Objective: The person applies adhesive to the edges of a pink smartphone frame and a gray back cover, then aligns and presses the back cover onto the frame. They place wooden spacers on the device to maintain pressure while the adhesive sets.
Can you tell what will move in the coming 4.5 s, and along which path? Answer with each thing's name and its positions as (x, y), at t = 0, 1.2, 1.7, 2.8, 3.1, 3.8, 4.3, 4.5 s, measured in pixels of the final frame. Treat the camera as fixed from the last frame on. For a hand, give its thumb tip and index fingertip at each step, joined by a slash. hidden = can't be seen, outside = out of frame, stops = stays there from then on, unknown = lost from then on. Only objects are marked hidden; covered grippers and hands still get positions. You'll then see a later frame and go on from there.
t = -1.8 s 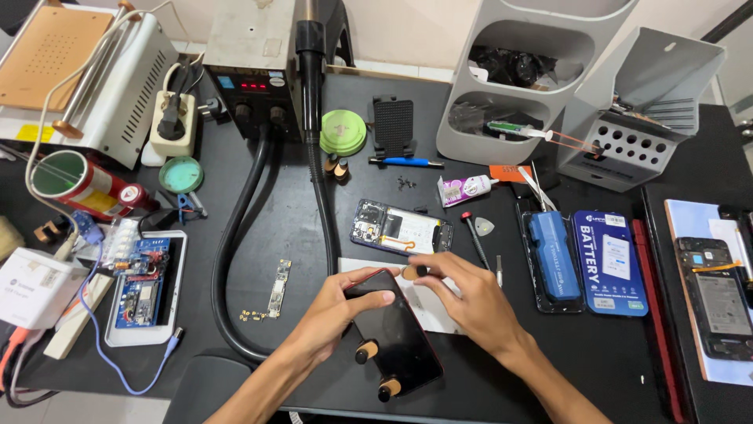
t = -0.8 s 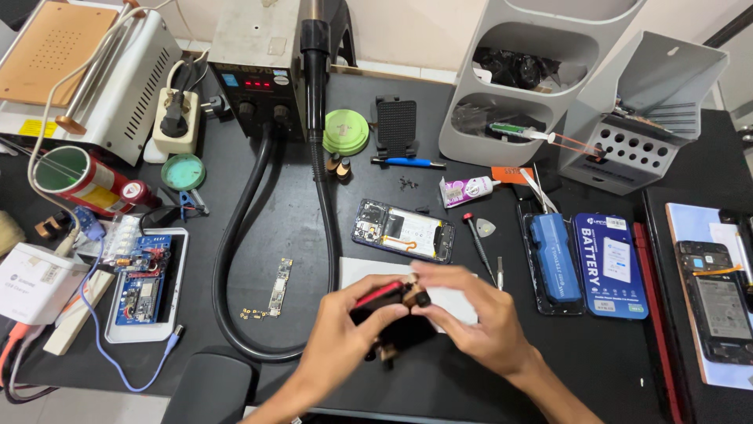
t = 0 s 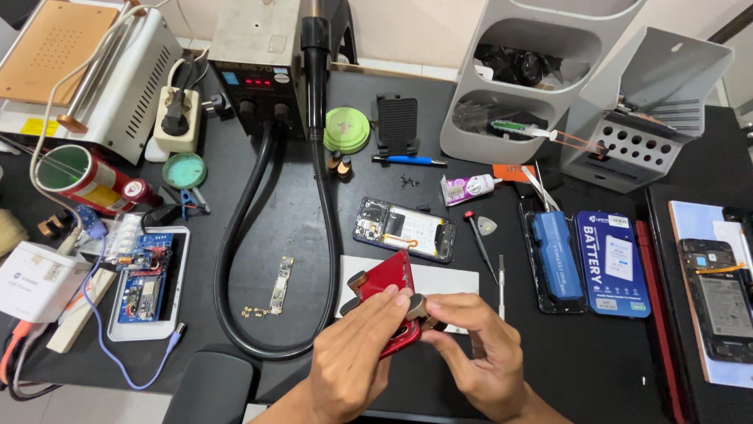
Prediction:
red smartphone with black screen: (386, 300) (390, 295) (390, 291) (391, 290) (395, 292) (388, 297) (404, 311) (418, 281)
small tan clamp with black knob: (420, 310) (423, 301) (418, 294) (414, 298) (415, 301) (415, 282) (393, 262) (425, 228)
left hand: (393, 326)/(397, 294) (397, 318)/(401, 284) (394, 315)/(397, 278) (392, 313)/(392, 281) (395, 317)/(391, 285) (403, 299)/(402, 273) (386, 280)/(397, 262) (358, 257)/(372, 238)
right hand: (427, 336)/(433, 307) (428, 312)/(422, 290) (422, 318)/(427, 288) (430, 299)/(417, 330) (428, 310)/(425, 316) (430, 300)/(442, 313) (427, 315)/(418, 308) (441, 287)/(434, 279)

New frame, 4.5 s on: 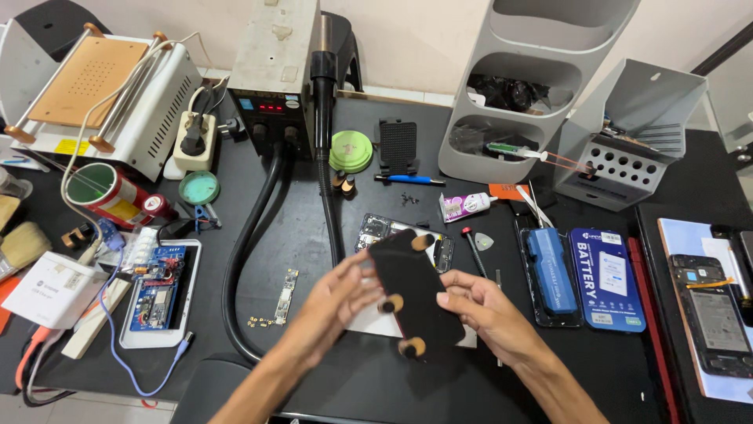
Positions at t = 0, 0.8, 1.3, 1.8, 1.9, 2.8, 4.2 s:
red smartphone with black screen: (415, 292) (350, 295) (312, 276) (329, 292) (334, 297) (351, 304) (333, 287)
small tan clamp with black knob: (422, 241) (364, 249) (319, 230) (338, 244) (343, 250) (369, 263) (357, 257)
small tan clamp with black knob: (347, 187) (347, 187) (353, 193) (388, 279) (388, 288) (380, 309) (368, 286)
left hand: (358, 268)/(372, 251) (364, 310)/(373, 284) (328, 285)/(336, 251) (343, 304)/(354, 266) (346, 311)/(359, 271) (367, 322)/(374, 291) (360, 304)/(361, 280)
right hand: (438, 297)/(431, 290) (353, 198)/(341, 175) (354, 201)/(350, 185) (396, 290)/(392, 267) (398, 299)/(391, 278) (388, 317)/(387, 296) (405, 260)/(405, 301)

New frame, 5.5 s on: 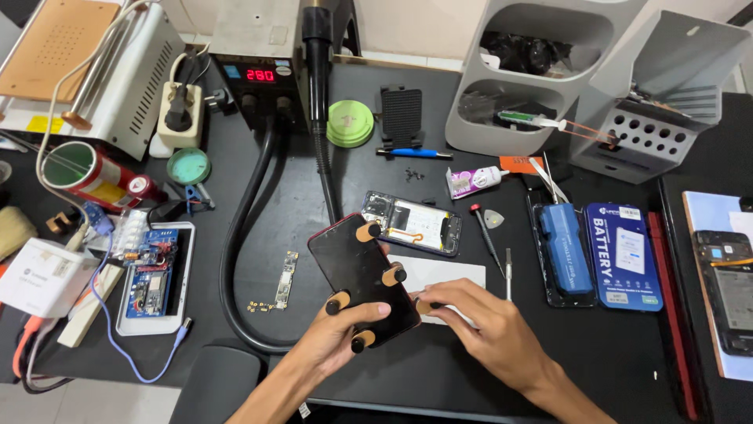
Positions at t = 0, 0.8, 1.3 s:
red smartphone with black screen: (362, 280) (351, 275) (369, 295)
small tan clamp with black knob: (368, 232) (371, 241) (398, 266)
small tan clamp with black knob: (394, 276) (390, 276) (404, 287)
small tan clamp with black knob: (427, 306) (404, 299) (404, 302)
left hand: (386, 306)/(392, 282) (384, 308)/(386, 276) (394, 316)/(396, 307)
right hand: (435, 315)/(426, 292) (412, 314)/(417, 294) (424, 296)/(424, 319)

